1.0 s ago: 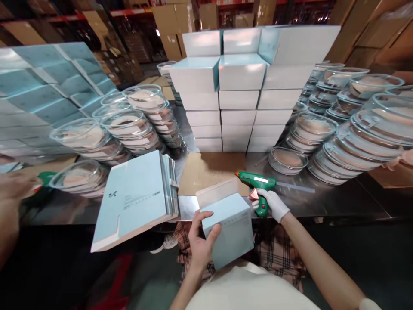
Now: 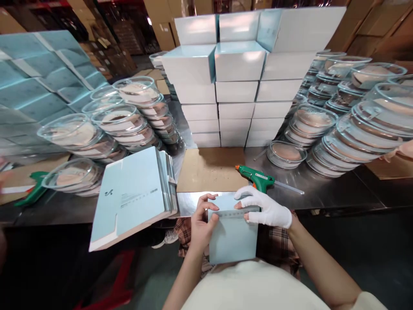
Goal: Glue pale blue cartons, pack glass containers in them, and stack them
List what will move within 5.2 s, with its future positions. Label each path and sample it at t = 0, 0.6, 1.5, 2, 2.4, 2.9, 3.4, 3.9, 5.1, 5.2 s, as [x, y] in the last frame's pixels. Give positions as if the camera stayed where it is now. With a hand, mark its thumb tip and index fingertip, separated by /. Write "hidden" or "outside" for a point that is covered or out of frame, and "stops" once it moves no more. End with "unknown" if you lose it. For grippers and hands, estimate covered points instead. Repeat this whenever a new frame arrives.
pale blue carton: [232, 229] [239, 162] [244, 35] stops
pale blue carton: [128, 195] [128, 195] [129, 193] [225, 213] [234, 233] [224, 222] [237, 219] [232, 224] [236, 222] [235, 221]
left hand: [215, 212]/[214, 211] [185, 213]/[167, 188] [117, 188]/[90, 198] [214, 216]/[201, 209] [233, 244]/[219, 206] [219, 231]/[213, 213] [220, 228]/[222, 217] [226, 227]/[219, 220] [230, 217]/[225, 210] [229, 217]/[224, 211]
right hand: [244, 216]/[237, 205] [261, 180]/[261, 177] [228, 192]/[218, 182] [236, 189]/[236, 183] unknown

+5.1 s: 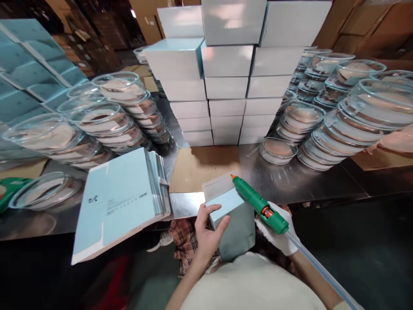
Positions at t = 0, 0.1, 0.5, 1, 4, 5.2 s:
green hot glue gun: hidden hidden [250, 173] [249, 174] [249, 174] [266, 167]
pale blue carton: [230, 220] [230, 219] [229, 223] [237, 229] hidden [222, 221]
left hand: [225, 215]/[220, 209] [223, 215]/[218, 209] [218, 217]/[212, 211] [221, 218]/[208, 206] unknown

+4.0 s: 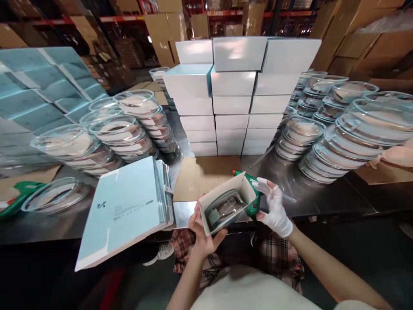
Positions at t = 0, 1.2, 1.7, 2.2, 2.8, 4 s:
green hot glue gun: [252, 185] [268, 179] [250, 225] [274, 198] [243, 183] [243, 183]
pale blue carton: hidden [225, 231] [236, 226] [227, 229] [235, 232] [200, 106]
right hand: [257, 216]/[263, 181] [261, 198]/[262, 199] [245, 235]/[251, 236] [260, 201]/[255, 204] [241, 194]/[235, 185] [217, 135]/[203, 121]

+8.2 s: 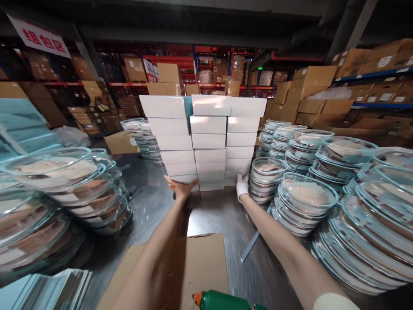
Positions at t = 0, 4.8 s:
pale blue carton: [165, 107] [151, 106]
pale blue carton: [26, 295] outside
right hand: [237, 172]/[242, 171] [278, 265]/[268, 253]

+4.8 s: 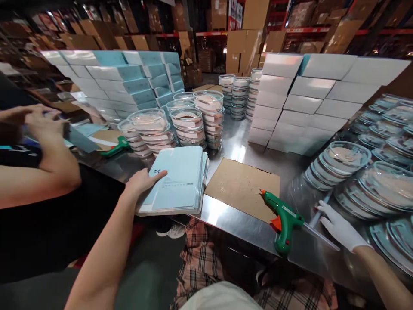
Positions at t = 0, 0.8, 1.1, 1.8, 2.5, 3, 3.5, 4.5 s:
green hot glue gun: [283, 217] [283, 217] [283, 217] [283, 217] [282, 217] [309, 284] [297, 275] [295, 223]
pale blue carton: [174, 179] [235, 285] [248, 302] [259, 269] [242, 253] [258, 259] [260, 258] [267, 278]
left hand: [166, 172]/[154, 176] [223, 278]/[234, 252] outside/[239, 269] unknown
right hand: [321, 216]/[313, 209] [272, 276]/[261, 271] outside [288, 287]/[283, 258] [279, 231]/[284, 235] [289, 283]/[287, 275] [282, 277]/[291, 284] [290, 248]/[275, 235]

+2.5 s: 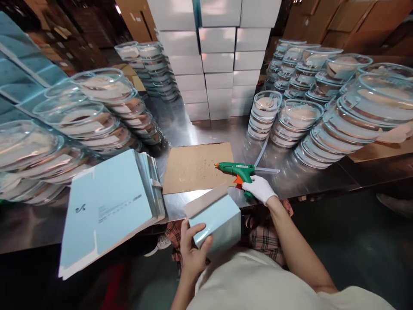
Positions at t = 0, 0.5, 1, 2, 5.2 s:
green hot glue gun: [239, 172] [262, 210] [255, 209] [242, 173] [242, 173]
pale blue carton: [215, 220] [225, 217] [226, 215] [233, 226] hidden
left hand: [207, 233]/[203, 227] [221, 212]/[217, 206] [223, 215]/[218, 208] [217, 222]/[202, 205] unknown
right hand: [240, 185]/[245, 184] [250, 218]/[250, 213] [246, 217]/[254, 217] [241, 195]/[233, 191] [269, 190]/[264, 161]

